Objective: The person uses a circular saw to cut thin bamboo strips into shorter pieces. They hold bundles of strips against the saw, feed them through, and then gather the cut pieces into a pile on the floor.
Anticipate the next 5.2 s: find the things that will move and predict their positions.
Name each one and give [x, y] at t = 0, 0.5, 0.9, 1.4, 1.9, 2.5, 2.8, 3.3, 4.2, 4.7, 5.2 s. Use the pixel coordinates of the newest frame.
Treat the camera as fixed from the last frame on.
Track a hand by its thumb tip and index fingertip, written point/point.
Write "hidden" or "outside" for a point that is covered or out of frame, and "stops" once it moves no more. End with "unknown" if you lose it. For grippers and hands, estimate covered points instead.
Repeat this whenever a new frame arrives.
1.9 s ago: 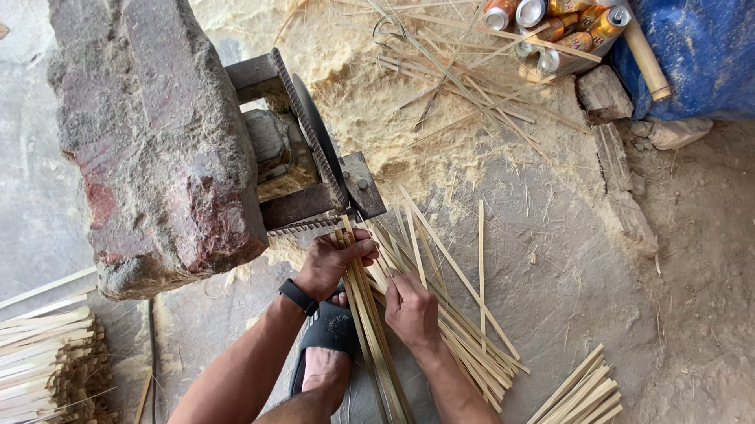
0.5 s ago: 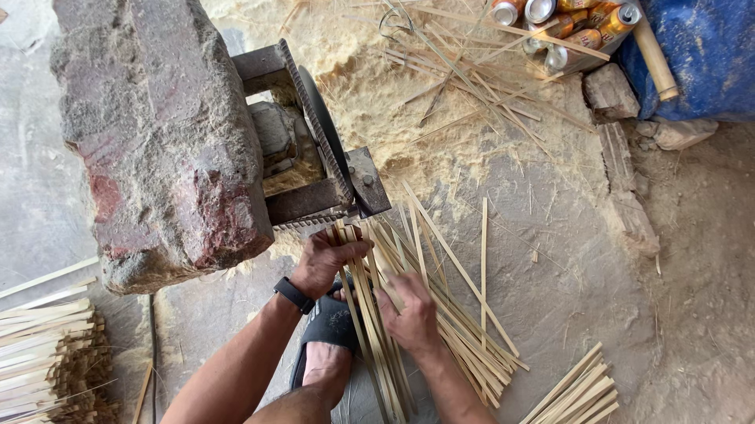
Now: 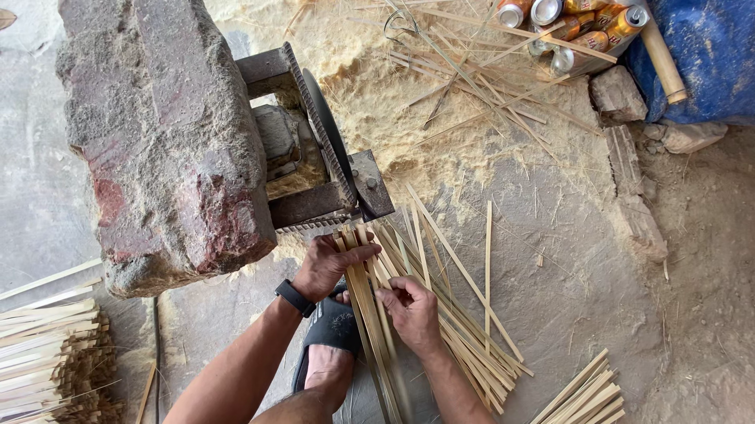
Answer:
right hand: [383, 289]/[385, 288] [382, 239]/[378, 243] [396, 281]/[404, 269] [379, 240]/[379, 232] [391, 283]/[387, 281] [382, 240]/[387, 247] [374, 229]/[378, 235] [392, 274]/[389, 266] [391, 277]/[390, 266] [379, 242]/[380, 237] [411, 286]/[404, 285]

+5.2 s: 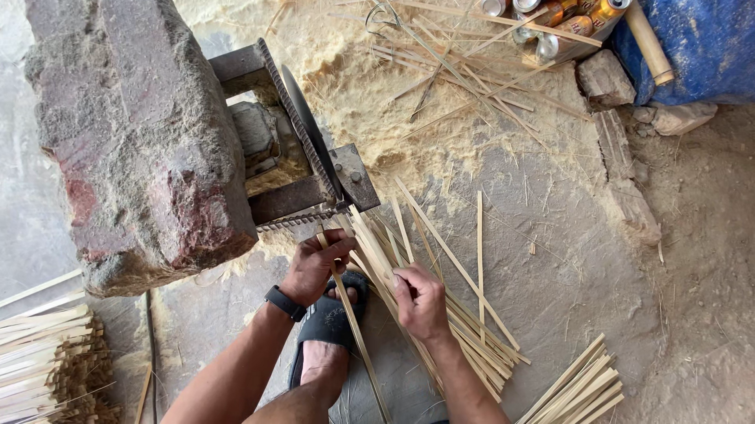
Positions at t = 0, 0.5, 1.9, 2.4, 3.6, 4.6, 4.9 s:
small handful of thin bamboo strips: [353, 323] [351, 324] [359, 318] [364, 314] [387, 297] hidden hidden
left hand: [347, 243]/[351, 241] [349, 245]/[352, 244] [354, 248]/[358, 234] [352, 248]/[354, 245] [362, 244]/[363, 239] [412, 316]/[408, 322] [421, 315]/[412, 312]
right hand: [396, 277]/[389, 276] [399, 279]/[397, 271] [382, 261]/[381, 252] [381, 262]/[383, 256] [379, 285]/[382, 270] [461, 296]/[486, 289] [437, 330]/[457, 323]

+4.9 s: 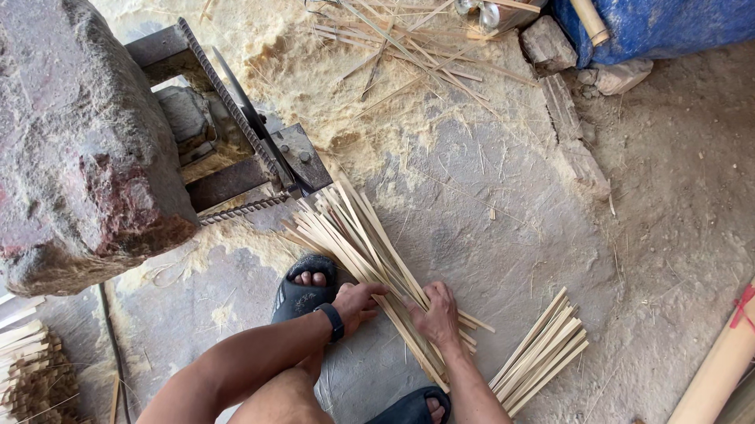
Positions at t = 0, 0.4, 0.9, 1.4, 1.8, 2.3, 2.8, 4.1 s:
large bundle of thin bamboo strips: [383, 283] [384, 291] [407, 300] [421, 297] [446, 294] [613, 308] outside outside
left hand: [385, 288]/[378, 288] [391, 292]/[387, 290] [421, 296]/[409, 296] [419, 301]/[412, 296] [435, 303]/[407, 286] [515, 271]/[491, 205] [579, 377]/[591, 263] outside
right hand: [404, 301]/[423, 293] [391, 337]/[411, 304] [406, 341]/[417, 304] [408, 330]/[410, 302] [413, 320]/[417, 294] [452, 301]/[474, 254] [460, 317]/[501, 263] [256, 393]/[252, 362]

